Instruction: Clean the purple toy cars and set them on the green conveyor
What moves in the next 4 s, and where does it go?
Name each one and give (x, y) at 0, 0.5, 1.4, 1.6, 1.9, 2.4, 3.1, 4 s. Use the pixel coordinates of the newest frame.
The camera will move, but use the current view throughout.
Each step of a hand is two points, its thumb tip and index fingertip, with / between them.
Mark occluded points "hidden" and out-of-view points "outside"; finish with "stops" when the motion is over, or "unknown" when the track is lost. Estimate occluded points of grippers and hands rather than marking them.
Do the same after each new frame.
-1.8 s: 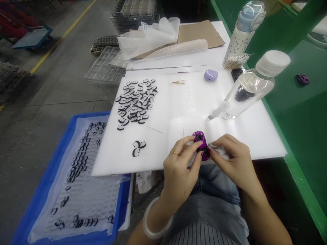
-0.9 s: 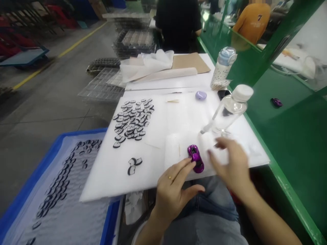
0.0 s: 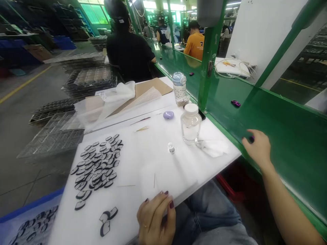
purple toy car: (251, 140) (250, 158) stops
purple toy car: (236, 103) (236, 103) (236, 103) (236, 103) (242, 107) (243, 118) (148, 199) (162, 192)
clear plastic syringe: (171, 148) (171, 148) (171, 148) (171, 148) (171, 148) (171, 148) (171, 148) (177, 168)
clear bottle with white cap: (191, 124) (181, 119) stops
left hand: (167, 200)/(172, 200) (167, 200)/(173, 198) (167, 199)/(171, 198) (168, 199)/(171, 197) (169, 187)/(173, 189) (170, 181)/(173, 188) (169, 193)/(169, 182) (180, 192)/(175, 175)
right hand: (241, 135)/(242, 132) (189, 136)/(184, 126) (154, 178)/(151, 182) (184, 173)/(179, 159) (234, 112)/(236, 109) (240, 116)/(243, 118) (176, 153)/(181, 154) (170, 171)/(186, 176)

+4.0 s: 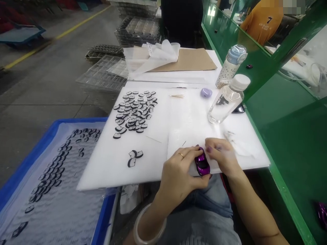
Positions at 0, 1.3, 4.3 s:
purple toy car: (202, 161) (201, 160) (200, 152)
white wiping tissue: (238, 144) (238, 144) (257, 159)
clear plastic syringe: (219, 147) (251, 170) (207, 123)
black-edged toy car window: (139, 154) (139, 154) (144, 163)
left hand: (202, 168)/(204, 152) (203, 170)/(204, 152) (145, 165)/(144, 160)
right hand: (221, 147)/(224, 159) (284, 170)/(239, 175) (251, 148)/(256, 148)

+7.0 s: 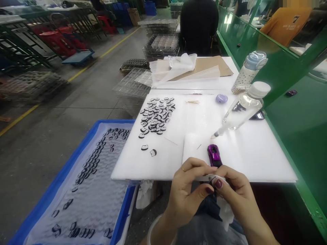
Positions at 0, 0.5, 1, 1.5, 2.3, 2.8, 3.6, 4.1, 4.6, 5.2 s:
white wiping tissue: (223, 201) (224, 185) (217, 182) (218, 177) (205, 178) (236, 167) (228, 166) (228, 163) (220, 164) (254, 147)
black-edged toy car window: (208, 178) (207, 177) (206, 178) (206, 175) (198, 176) (210, 168) (216, 162) (216, 162) hidden hidden
left hand: (211, 185)/(217, 170) (200, 181)/(207, 173) (202, 181)/(205, 171) (201, 180)/(202, 170) (200, 175)/(203, 170) (212, 171)/(213, 164) (211, 161)/(217, 153) (214, 167)/(218, 153) (216, 165)/(216, 153) (225, 178)/(218, 164)
right hand: (213, 180)/(213, 187) (225, 177)/(218, 179) (229, 187)/(218, 185) (224, 184)/(215, 179) (213, 185)/(205, 179) (241, 166)/(235, 163) (224, 162)/(222, 160) (221, 158)/(222, 162) (224, 168)/(218, 163) (240, 152)/(238, 143)

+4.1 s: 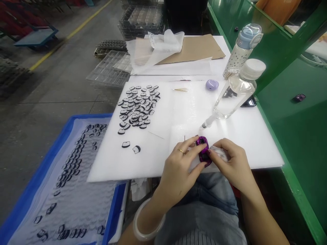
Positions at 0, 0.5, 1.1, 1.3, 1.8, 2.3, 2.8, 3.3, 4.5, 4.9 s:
purple toy car: (204, 151) (203, 148) (203, 151) (206, 150) (316, 169) outside outside outside hidden hidden
purple toy car: (299, 97) (299, 97) (299, 97) (299, 97) (299, 97) outside outside outside (194, 155) (201, 157)
white wiping tissue: (218, 153) (211, 155) (245, 134) stops
left hand: (203, 159)/(207, 145) (205, 157)/(205, 146) (214, 171)/(206, 156) (199, 165)/(206, 160) (204, 160)/(207, 158) (206, 158)/(208, 158) (204, 163)/(207, 161) (204, 168)/(209, 162) (186, 169)/(195, 158) (202, 169)/(208, 147)
right hand: (210, 150)/(211, 154) (213, 160)/(207, 156) (230, 142)/(228, 133) (205, 154)/(205, 139) (302, 146)/(304, 143) (302, 115)/(308, 117) (299, 119)/(306, 121) (302, 132)/(294, 128) (209, 154)/(209, 150) (203, 125)/(202, 127)

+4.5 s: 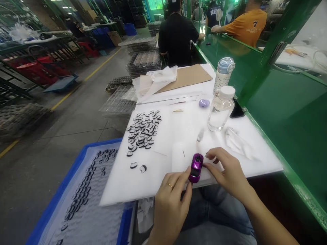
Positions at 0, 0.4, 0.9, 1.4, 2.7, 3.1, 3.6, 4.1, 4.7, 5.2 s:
purple toy car: (196, 168) (199, 169) (199, 170) (200, 168) (200, 167) (200, 167) (201, 169) (201, 172) (200, 168) (203, 173)
clear plastic syringe: (201, 135) (201, 137) (209, 150) (247, 154) (242, 172) (242, 176) (247, 174) (209, 135) stops
dark-tipped toothpick: (183, 154) (183, 154) (183, 154) (183, 154) (183, 154) (183, 154) (183, 154) (184, 152) (203, 169) (184, 152)
left hand: (188, 181)/(194, 169) (203, 180)/(205, 158) (207, 181)/(205, 159) (210, 180)/(205, 157) (208, 178)/(204, 158) (210, 178)/(204, 158) (213, 179)/(204, 158) (213, 179)/(202, 161) (213, 181)/(204, 159) (210, 180)/(201, 165)
right hand: (207, 164)/(206, 161) (197, 139)/(197, 141) (222, 157)/(210, 156) (267, 153)/(237, 171) (260, 168)/(233, 179) (257, 171)/(234, 183) (226, 155)/(225, 173) (187, 155)/(181, 155) (214, 171)/(208, 166) (189, 152)/(183, 155)

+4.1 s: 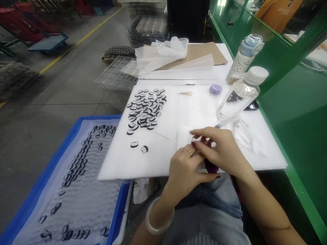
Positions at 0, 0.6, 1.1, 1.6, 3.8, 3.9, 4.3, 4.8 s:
purple toy car: (210, 161) (210, 158) (210, 162) (209, 158) (208, 153) stops
white wiping tissue: (249, 137) (249, 137) (249, 137) (249, 137) outside (308, 64) (295, 65) (278, 66)
clear bottle with white cap: (241, 95) (241, 95) (241, 95) (241, 95) (250, 98) (246, 100) (243, 101) (238, 104)
dark-tipped toothpick: (193, 138) (213, 159) (192, 138) stops
right hand: (197, 142)/(191, 141) (225, 162)/(222, 156) (199, 139)/(191, 141) unknown

